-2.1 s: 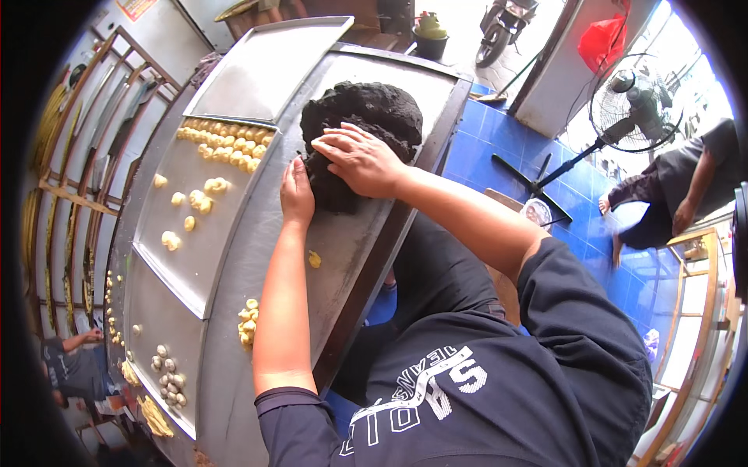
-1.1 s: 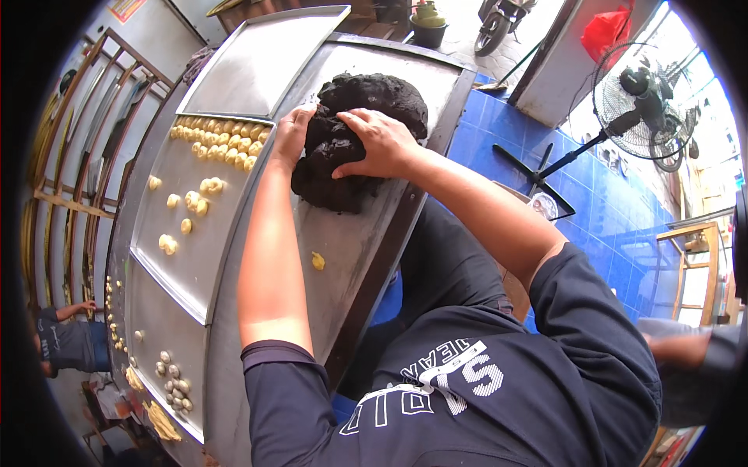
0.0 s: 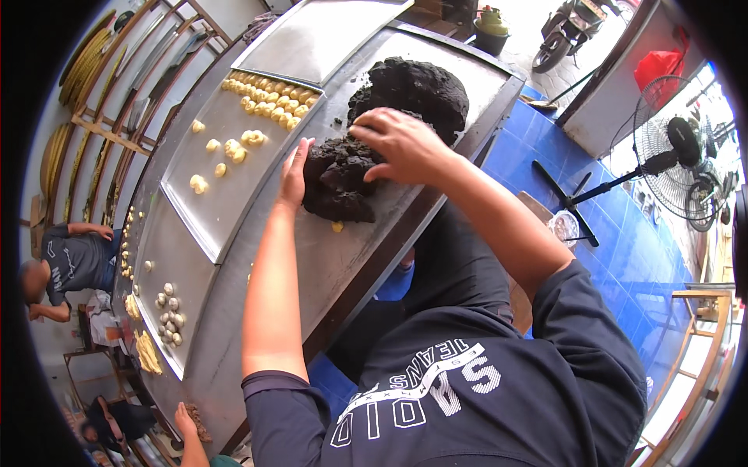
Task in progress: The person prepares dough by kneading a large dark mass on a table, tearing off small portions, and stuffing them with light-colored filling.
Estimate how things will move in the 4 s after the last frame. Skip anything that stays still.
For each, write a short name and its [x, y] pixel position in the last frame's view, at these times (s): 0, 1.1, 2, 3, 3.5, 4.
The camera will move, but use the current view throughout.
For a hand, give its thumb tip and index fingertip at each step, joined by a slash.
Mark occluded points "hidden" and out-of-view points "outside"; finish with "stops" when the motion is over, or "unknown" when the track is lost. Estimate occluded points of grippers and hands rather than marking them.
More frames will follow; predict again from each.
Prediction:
smaller lump of dark dough: [339, 179] [324, 206] [342, 192] [332, 192] [338, 187] [328, 181]
left hand: [303, 140]/[317, 139] [316, 146]/[324, 140] [305, 143]/[304, 146] [277, 220]/[275, 205] [268, 202]/[281, 182] [240, 161]/[278, 150]
right hand: [368, 177]/[353, 128] [354, 190]/[329, 146] [310, 152]/[310, 147] [309, 146]/[312, 140] [294, 173]/[304, 158] [286, 157]/[291, 147]

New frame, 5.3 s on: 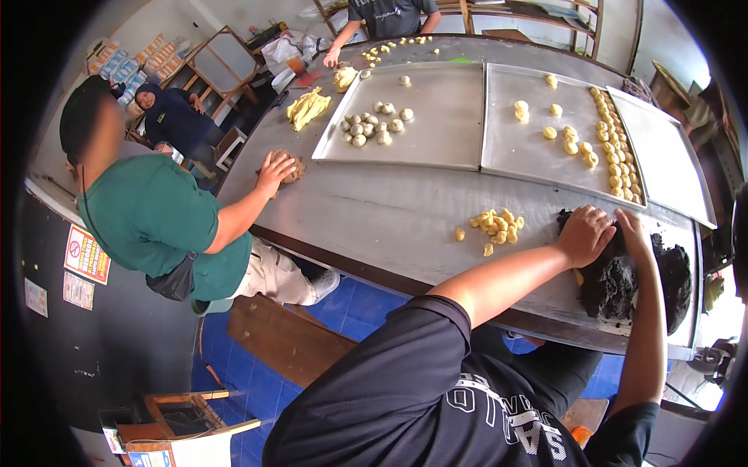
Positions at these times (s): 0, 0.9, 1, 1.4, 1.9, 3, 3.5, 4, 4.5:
smaller lump of dark dough: [605, 276] [572, 267] [574, 257] [582, 273] [577, 270] [590, 244] [586, 251] [573, 285] [570, 251]
left hand: [613, 230]/[608, 224] [579, 212]/[572, 216] [575, 197]/[574, 202] [598, 225]/[589, 230] [598, 214]/[588, 218] [573, 172]/[598, 191] [612, 188]/[599, 195] [588, 253]/[585, 245] [592, 187]/[585, 196]
right hand: [619, 213]/[619, 212] [589, 232]/[592, 225] [595, 239]/[600, 224] [598, 261]/[618, 236] [603, 246]/[611, 237] [609, 229]/[615, 213] [614, 198]/[614, 208] [579, 266]/[591, 249] [592, 220]/[594, 214]

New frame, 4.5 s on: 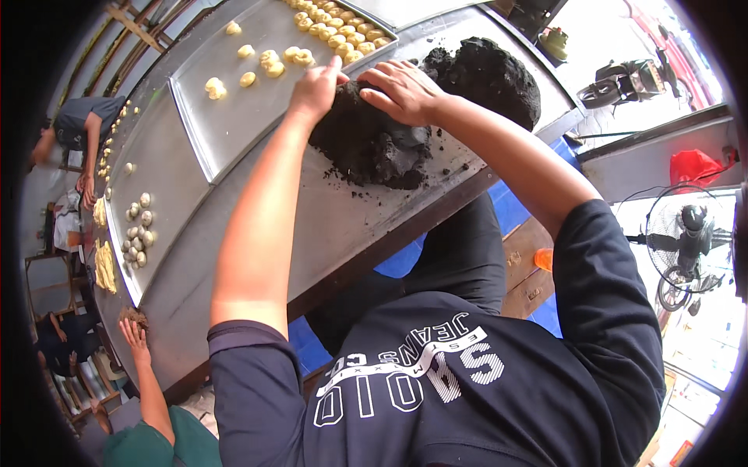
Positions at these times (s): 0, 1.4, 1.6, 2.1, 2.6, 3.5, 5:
smaller lump of dark dough: [372, 138] [419, 153] [396, 145] [392, 158] [383, 144] [398, 134] [392, 140]
left hand: [340, 61]/[347, 73] [369, 96]/[365, 97] [319, 79]/[353, 85] [378, 111]/[380, 100] [356, 88]/[358, 91] [390, 125]/[382, 99] [369, 107]/[367, 115]
right hand: [360, 95]/[364, 83] [358, 91]/[371, 90] [349, 85]/[362, 90] [401, 166]/[405, 118] [378, 99]/[385, 89] [369, 71]/[377, 76] [392, 68]/[389, 61]

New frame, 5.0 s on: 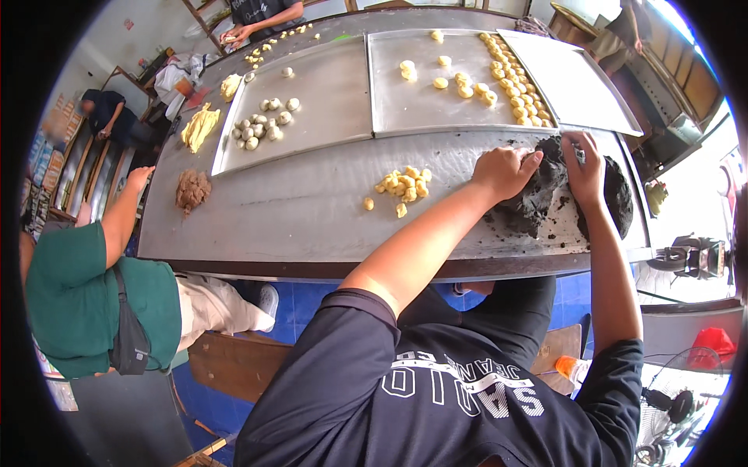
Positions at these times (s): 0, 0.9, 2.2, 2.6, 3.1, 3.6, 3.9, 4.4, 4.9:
smaller lump of dark dough: [535, 190] [529, 200] [534, 215] [536, 192] [535, 191] [502, 187] [520, 210] [532, 204] [528, 213]
left hand: [538, 156]/[526, 161] [538, 178]/[532, 163] [528, 172]/[525, 178] [538, 152]/[527, 149] [539, 168]/[536, 154] [464, 116]/[484, 124] [503, 156]/[522, 164] [544, 159]/[534, 158] [526, 178]/[515, 154]
right hand: [564, 141]/[564, 135] [540, 177]/[539, 170] [543, 208]/[549, 189] [546, 161]/[552, 170] [563, 150]/[562, 139] [554, 153]/[536, 158] [542, 177]/[543, 170] [546, 150]/[534, 157] [517, 136]/[531, 134]

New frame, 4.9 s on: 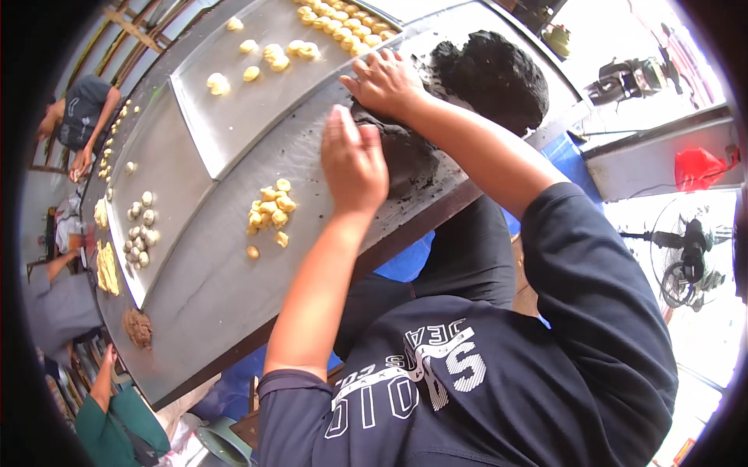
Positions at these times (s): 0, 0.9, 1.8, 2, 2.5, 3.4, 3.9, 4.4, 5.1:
smaller lump of dark dough: [400, 154] [374, 148] [373, 140] [375, 150] [381, 167] [372, 140] [350, 152] [398, 153] [394, 143]
left hand: [367, 128]/[342, 109] [328, 62]/[323, 62] [305, 69]/[330, 77] [345, 69]/[345, 85] [366, 113]/[363, 123] [353, 89]/[350, 90] [279, 107]/[299, 110] [373, 112]/[366, 98] [365, 108]/[354, 104]
right hand: [340, 85]/[355, 70] [355, 124]/[354, 104] [354, 89]/[348, 75] [355, 107]/[350, 91] [370, 143]/[366, 126] [376, 110]/[364, 97] [321, 120]/[350, 117] [379, 121]/[380, 98] [327, 73]/[331, 40]

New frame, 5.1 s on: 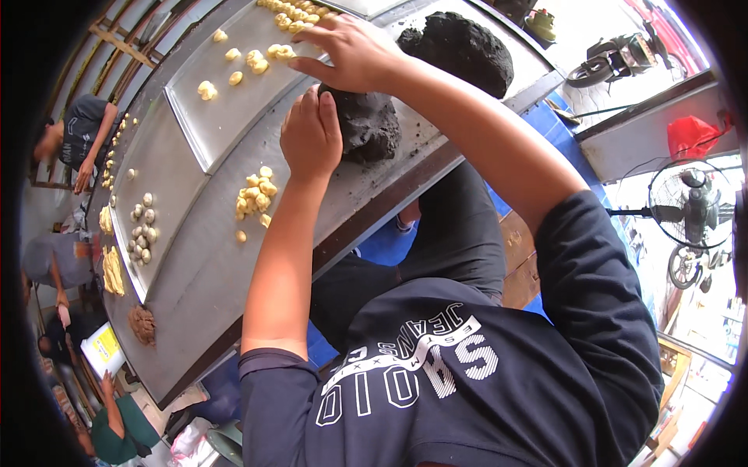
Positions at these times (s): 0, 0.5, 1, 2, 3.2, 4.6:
smaller lump of dark dough: [360, 124] [397, 148] [324, 132] [302, 143] [379, 125] [400, 131]
left hand: [328, 94]/[322, 93] [369, 162]/[375, 138] [317, 91]/[311, 102] [237, 106]/[265, 113] [359, 133]/[337, 113] [316, 148]/[272, 146]
right hand: [289, 68]/[294, 39] [414, 156]/[392, 125] [330, 132]/[328, 109] [296, 156]/[278, 121] [417, 67]/[397, 58] [432, 94]/[421, 82]

